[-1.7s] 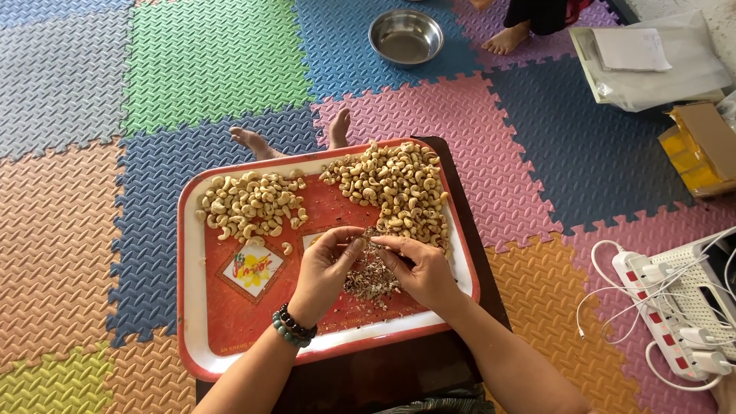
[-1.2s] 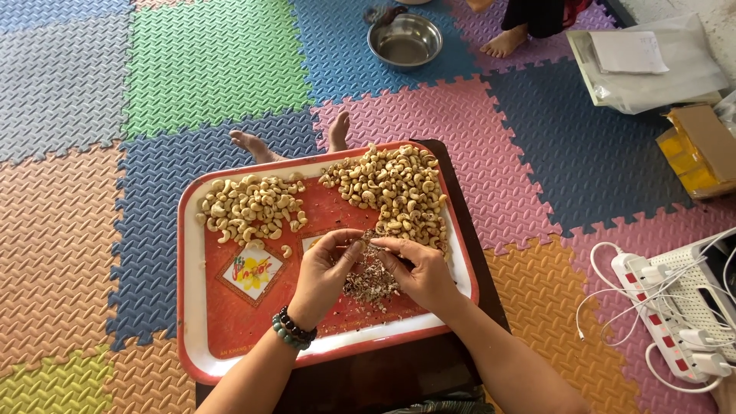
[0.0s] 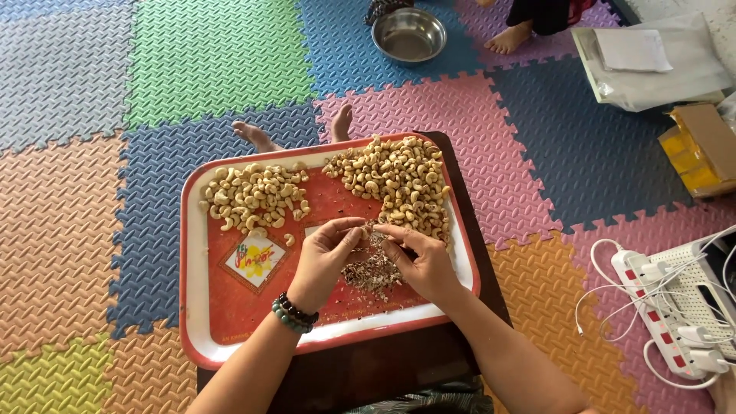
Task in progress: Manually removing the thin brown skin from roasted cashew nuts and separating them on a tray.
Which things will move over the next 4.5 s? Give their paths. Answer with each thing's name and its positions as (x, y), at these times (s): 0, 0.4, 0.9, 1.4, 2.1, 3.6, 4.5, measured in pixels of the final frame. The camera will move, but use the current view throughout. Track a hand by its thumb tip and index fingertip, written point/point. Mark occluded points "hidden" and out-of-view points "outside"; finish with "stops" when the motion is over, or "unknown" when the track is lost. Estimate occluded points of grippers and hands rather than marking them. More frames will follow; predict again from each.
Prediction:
left hand: (356, 230)/(361, 220) (357, 231)/(358, 216) (364, 239)/(361, 220) stops

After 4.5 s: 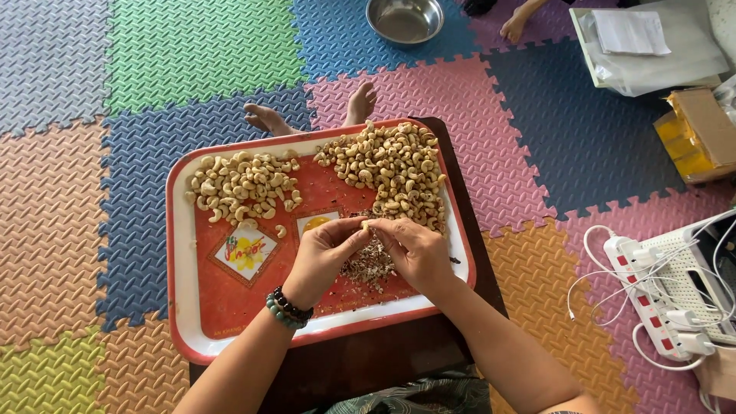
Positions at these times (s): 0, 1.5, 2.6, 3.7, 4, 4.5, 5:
right hand: (378, 233)/(369, 225) (377, 235)/(368, 229) (382, 232)/(372, 219) (384, 232)/(375, 213) stops

